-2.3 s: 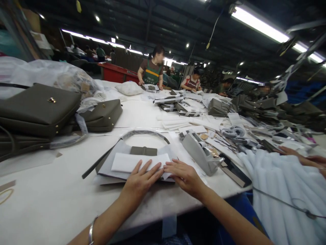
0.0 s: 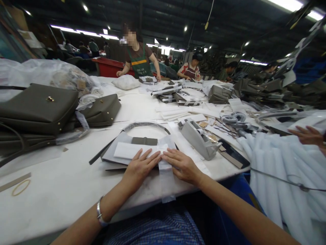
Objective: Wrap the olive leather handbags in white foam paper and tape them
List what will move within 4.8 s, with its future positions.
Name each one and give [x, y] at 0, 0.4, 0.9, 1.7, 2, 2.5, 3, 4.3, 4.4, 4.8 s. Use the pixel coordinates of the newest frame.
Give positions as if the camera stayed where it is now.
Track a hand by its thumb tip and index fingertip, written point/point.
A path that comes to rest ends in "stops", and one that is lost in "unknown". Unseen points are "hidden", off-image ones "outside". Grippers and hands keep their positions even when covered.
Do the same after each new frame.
thin white foam paper strip: [167, 176] [168, 178] [165, 172] [167, 164] [168, 180] [168, 189] [169, 205] [165, 157] stops
left hand: [149, 164]/[162, 157] [147, 166]/[162, 156] [164, 169]/[163, 154] stops
right hand: [173, 167]/[162, 158] [172, 168]/[162, 163] [172, 169]/[163, 165] [169, 168]/[164, 160] [173, 196]/[169, 173] [175, 199]/[167, 198] [180, 215]/[168, 213] [162, 149]/[164, 147] [167, 147]/[167, 145] [208, 131]/[210, 138]

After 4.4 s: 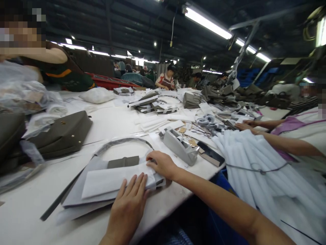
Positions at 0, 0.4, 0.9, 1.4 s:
right hand: [150, 163]/[150, 160] [188, 137]/[190, 144] [190, 135]/[192, 140] [209, 149]/[210, 152]

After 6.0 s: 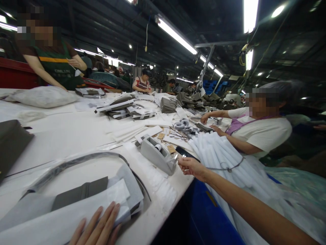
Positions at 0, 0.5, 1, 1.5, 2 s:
piece of clear tape: [177, 157] [179, 164] [129, 201] [113, 198] [116, 197]
right hand: [178, 160]/[180, 165] [180, 170]/[180, 173] [130, 202]/[134, 204] [115, 196]/[117, 192] [115, 195]/[116, 191]

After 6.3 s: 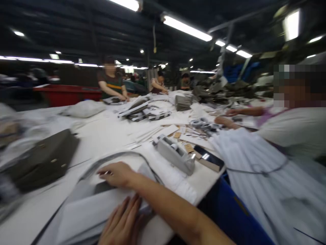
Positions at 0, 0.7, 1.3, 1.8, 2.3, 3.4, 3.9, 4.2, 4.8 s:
olive handbag with white foam wrapping: [104, 203] [107, 206] [106, 200] [95, 191] [94, 189] [91, 176] [119, 187] [127, 197] [122, 200]
thin white foam paper strip: hidden [134, 195] [134, 188] [119, 166] [118, 165] [107, 156] [147, 170] [151, 183] hidden
left hand: [136, 219]/[140, 201] outside/[85, 219] outside/[80, 221] [65, 238]/[63, 215] [64, 238]/[59, 215] [57, 226]/[43, 209] [89, 239]/[98, 220] [109, 244]/[118, 224] outside/[119, 221]
right hand: [98, 183]/[92, 182] [127, 218]/[117, 213] outside [161, 184]/[156, 178] [168, 174]/[166, 174] [87, 224]/[100, 191] outside [116, 222]/[106, 224] [91, 186]/[101, 184]

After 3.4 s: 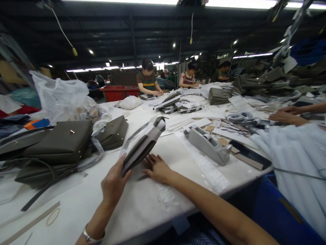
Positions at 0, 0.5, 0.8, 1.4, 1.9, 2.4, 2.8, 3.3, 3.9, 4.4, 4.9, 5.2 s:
olive handbag with white foam wrapping: [143, 145] [163, 153] [169, 161] [167, 163] [170, 162] stops
thin white foam paper strip: [153, 133] [184, 146] [187, 156] hidden hidden [189, 156] stops
thin white foam paper strip: hidden hidden hidden [148, 161] [145, 162] [149, 165] [150, 170] [153, 176] [156, 186] [162, 180] [163, 186] [161, 189]
left hand: [128, 167]/[123, 154] [147, 177]/[153, 167] [157, 186]/[163, 176] [156, 185]/[164, 175] [157, 185]/[164, 174] [158, 184]/[163, 174] [161, 186]/[163, 177] [154, 186]/[156, 177] [157, 188]/[159, 175] stops
right hand: [142, 173]/[146, 158] [153, 202]/[149, 194] [164, 172]/[158, 171] [141, 153]/[146, 154] [139, 153]/[143, 153] [154, 170]/[153, 171] [159, 175]/[155, 176] [163, 181]/[159, 186] [167, 197]/[161, 202] [155, 159]/[152, 159] [149, 163]/[149, 166] [160, 173]/[154, 171]

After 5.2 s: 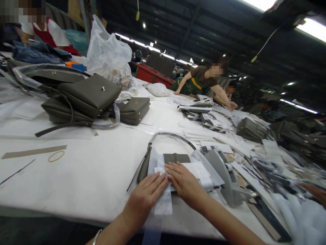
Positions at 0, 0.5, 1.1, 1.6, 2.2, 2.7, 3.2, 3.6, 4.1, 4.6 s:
thin white foam paper strip: [163, 193] [162, 194] [161, 226] [165, 234] [163, 198] [163, 195] [163, 190] [161, 210] outside [168, 175]
left hand: [159, 191]/[169, 180] [157, 190]/[170, 180] [155, 189]/[170, 182] [157, 190]/[171, 183] [154, 188]/[170, 182] [150, 186]/[169, 178] [159, 195]/[170, 179] [157, 188]/[170, 181] [159, 189]/[170, 181] [157, 190]/[163, 183]
right hand: [169, 176]/[162, 170] outside/[156, 219] outside outside [169, 206]/[165, 207] [172, 203]/[168, 207] [169, 202]/[164, 201] [173, 243]/[167, 223] outside/[157, 240] [172, 175]/[167, 174]

